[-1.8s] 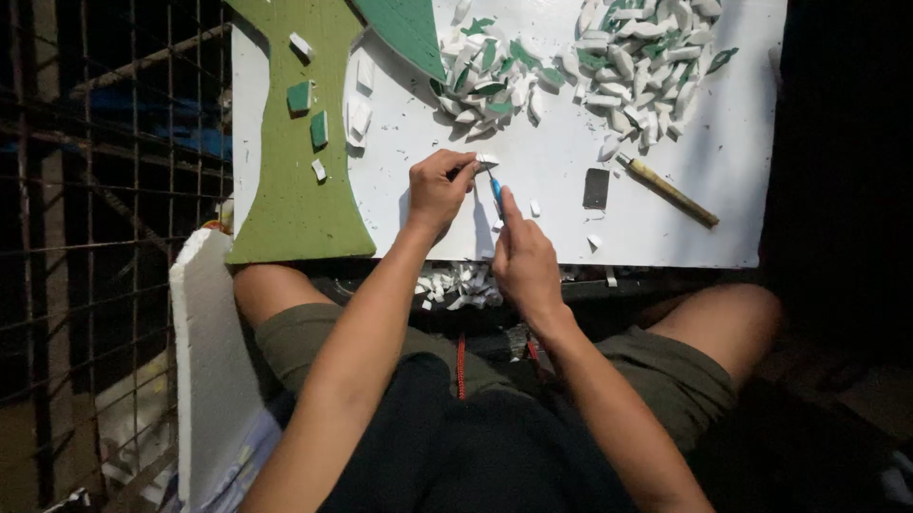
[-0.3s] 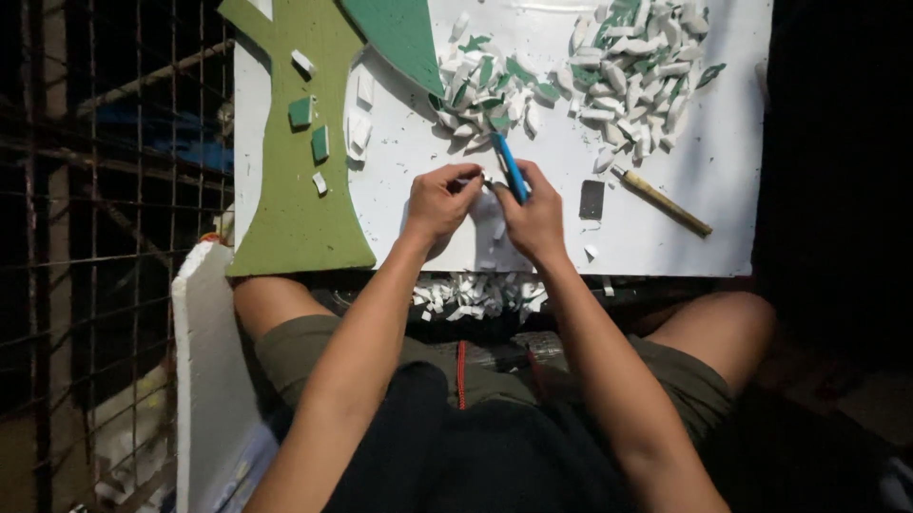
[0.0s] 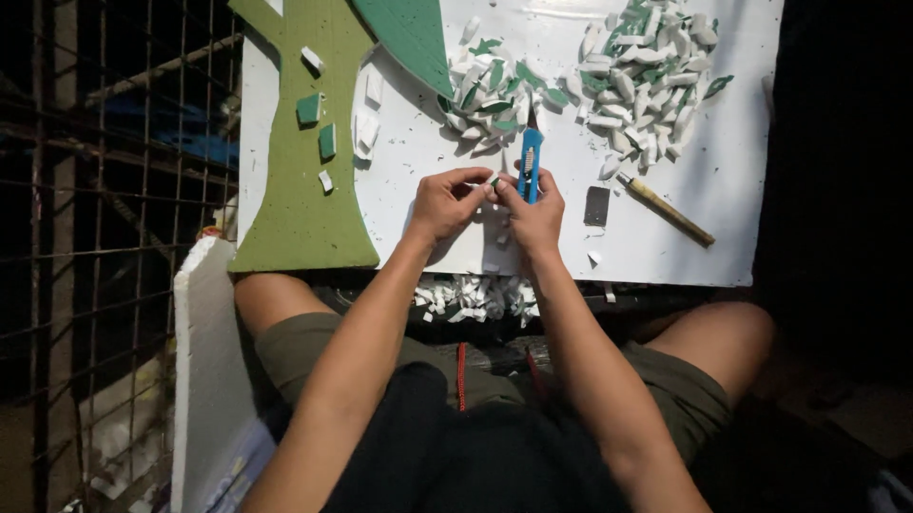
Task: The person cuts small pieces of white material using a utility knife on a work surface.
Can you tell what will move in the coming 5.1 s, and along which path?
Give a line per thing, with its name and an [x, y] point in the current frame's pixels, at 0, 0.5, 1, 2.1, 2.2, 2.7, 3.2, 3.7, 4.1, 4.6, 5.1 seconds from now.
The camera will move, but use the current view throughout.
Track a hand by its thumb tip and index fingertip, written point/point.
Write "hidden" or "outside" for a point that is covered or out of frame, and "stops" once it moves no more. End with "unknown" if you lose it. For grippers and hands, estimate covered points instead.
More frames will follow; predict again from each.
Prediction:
blue utility knife: [529, 160] [554, 217] [532, 217] [520, 216] [519, 215] [514, 203] [513, 203] [554, 246] [539, 215] [531, 222] [577, 205]
small green and white foam piece: [494, 182] [487, 182] [486, 188] [487, 181] [488, 181] [487, 180] [488, 180] [481, 179] [456, 162] hidden hidden
left hand: [488, 188]/[491, 170] [481, 176]/[485, 168] [466, 173]/[472, 168] [483, 184]/[487, 176] [484, 183]/[488, 176] [483, 182]/[487, 177] [484, 182]/[487, 178] [482, 184]/[480, 174] [468, 157]/[463, 148] [508, 172]/[510, 163] [522, 268]/[523, 252]
right hand: [503, 182]/[518, 166] [535, 234]/[545, 226] [528, 237]/[536, 208] [523, 240]/[523, 206] [525, 241]/[522, 207] [525, 230]/[521, 198] [527, 233]/[521, 201] [548, 267]/[555, 258] [524, 238]/[548, 253] [522, 245]/[546, 257] [550, 221]/[542, 229]

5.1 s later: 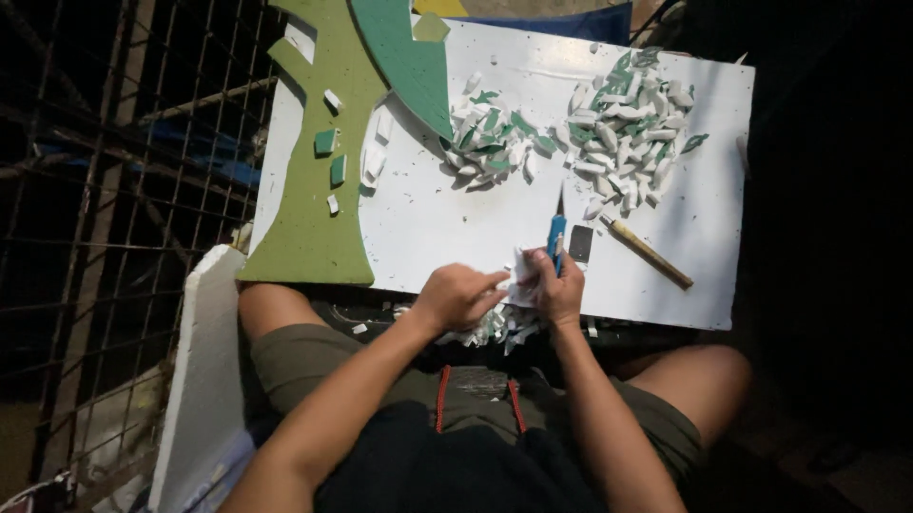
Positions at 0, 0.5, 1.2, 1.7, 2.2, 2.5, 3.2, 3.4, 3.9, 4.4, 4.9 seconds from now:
blue utility knife: [556, 239] [559, 241] [558, 234] [516, 263] [494, 237] [486, 236] stops
small green and white foam piece: [384, 124] [416, 158] [460, 204] [467, 205] [475, 207] stops
left hand: [503, 294]/[505, 279] [396, 147]/[387, 127] [456, 211]/[451, 182] [465, 213]/[460, 193] [476, 215]/[468, 199] stops
right hand: [531, 253]/[525, 260] [541, 254]/[531, 261] [540, 250]/[531, 250] [512, 290]/[516, 260] [498, 273]/[502, 229] [494, 271]/[493, 229] stops

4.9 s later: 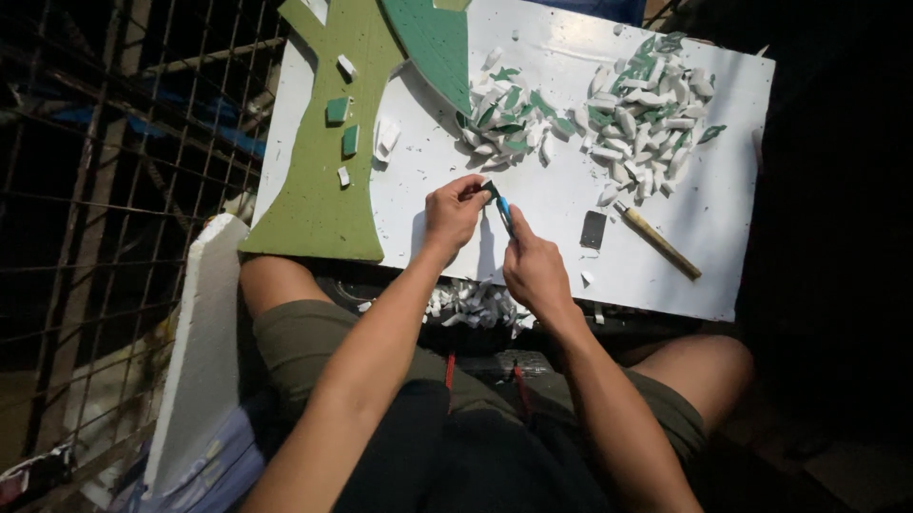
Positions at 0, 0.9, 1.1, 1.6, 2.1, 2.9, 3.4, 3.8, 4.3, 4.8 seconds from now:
blue utility knife: [505, 214] [503, 214] [502, 215] [504, 227] [512, 227] [506, 222] [516, 240] [523, 186] [527, 185] [550, 236]
right hand: [513, 245]/[508, 208] [505, 248]/[504, 211] [505, 247]/[503, 210] [507, 258]/[509, 222] [512, 248]/[518, 217] [505, 242]/[508, 211] [517, 262]/[526, 227] [500, 204]/[516, 197] [502, 204]/[518, 196] [517, 256]/[536, 250]

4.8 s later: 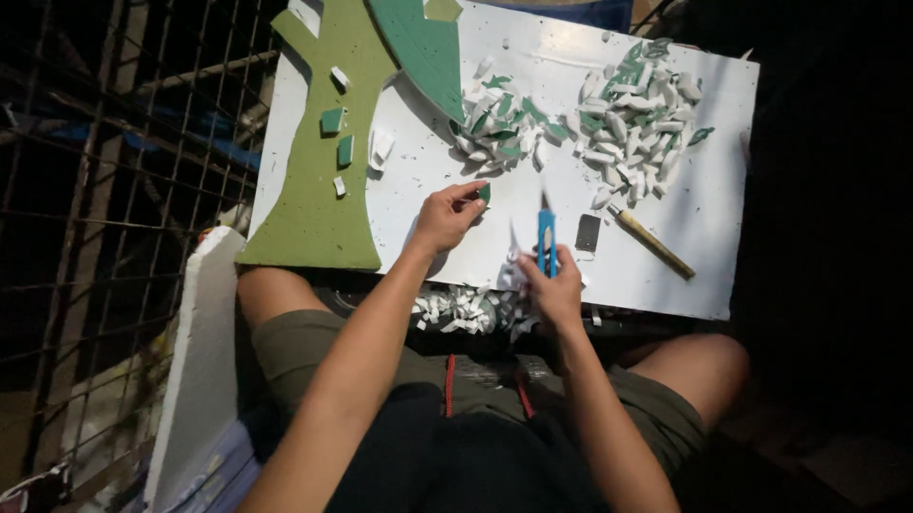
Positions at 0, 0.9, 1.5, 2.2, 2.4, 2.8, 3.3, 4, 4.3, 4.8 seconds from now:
blue utility knife: [546, 239] [524, 235] [520, 233] [516, 237] [517, 239] [514, 237] [512, 238] [508, 235] stops
right hand: [514, 260]/[533, 253] [526, 255]/[533, 226] [522, 246]/[528, 223] [521, 248]/[521, 230] [523, 247]/[520, 230] [520, 245]/[519, 227] [515, 245]/[516, 226] [510, 245]/[513, 224] [513, 237]/[515, 219] [512, 231]/[504, 220]

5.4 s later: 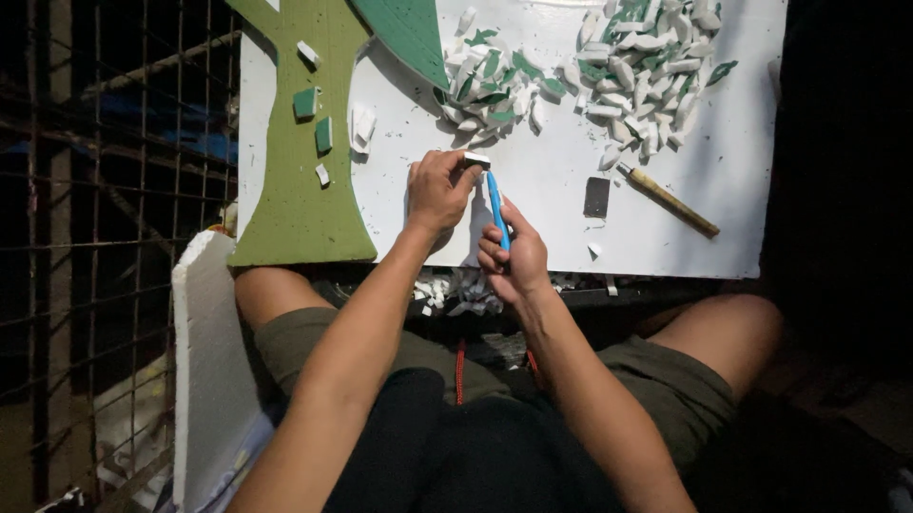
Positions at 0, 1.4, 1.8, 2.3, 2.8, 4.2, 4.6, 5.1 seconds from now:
blue utility knife: [496, 205] [503, 198] [509, 219] [499, 219] [499, 222] [494, 213] stops
right hand: [500, 207]/[493, 192] [505, 218]/[512, 191] [513, 226]/[519, 200] [506, 225]/[509, 201] [503, 226]/[505, 204] [499, 218]/[501, 198] stops

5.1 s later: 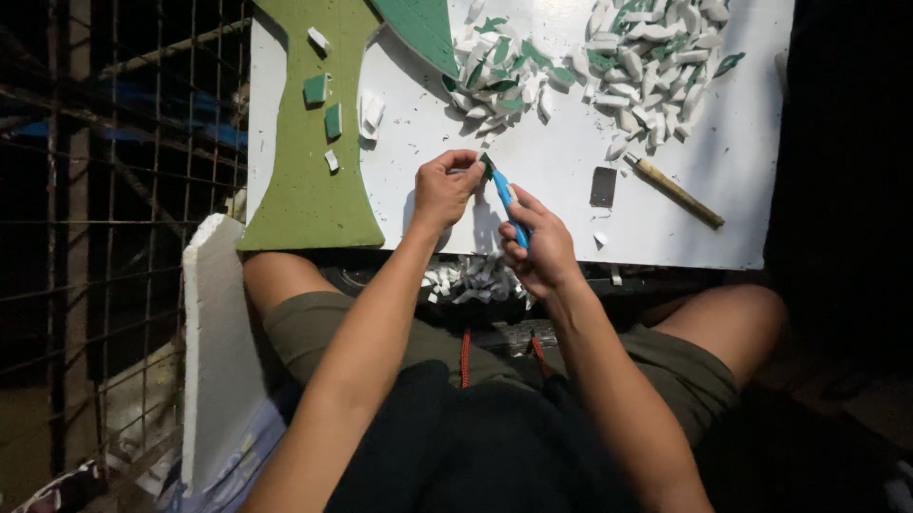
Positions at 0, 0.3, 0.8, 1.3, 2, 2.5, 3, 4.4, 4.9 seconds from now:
blue utility knife: [506, 198] [523, 194] [506, 192] [503, 191] [533, 153] [556, 167] [561, 167] [516, 190] [511, 191]
small green and white foam piece: [486, 164] [484, 164] [487, 162] [487, 167] [485, 166] [491, 171] [494, 196] [491, 159] [491, 160]
left hand: [482, 166]/[478, 157] [480, 164]/[476, 156] [482, 166]/[478, 154] [484, 172]/[480, 158] [483, 164]/[477, 152] [487, 166]/[486, 168] [489, 193]/[492, 178] [484, 167]/[487, 154] [483, 167]/[490, 156]
right hand: [510, 203]/[511, 184] [519, 220]/[529, 178] [509, 223]/[512, 179] [507, 222]/[505, 180] [519, 177]/[530, 163] [535, 184]/[542, 186] [539, 186]/[544, 186] [521, 222]/[522, 179] [519, 225]/[514, 180]

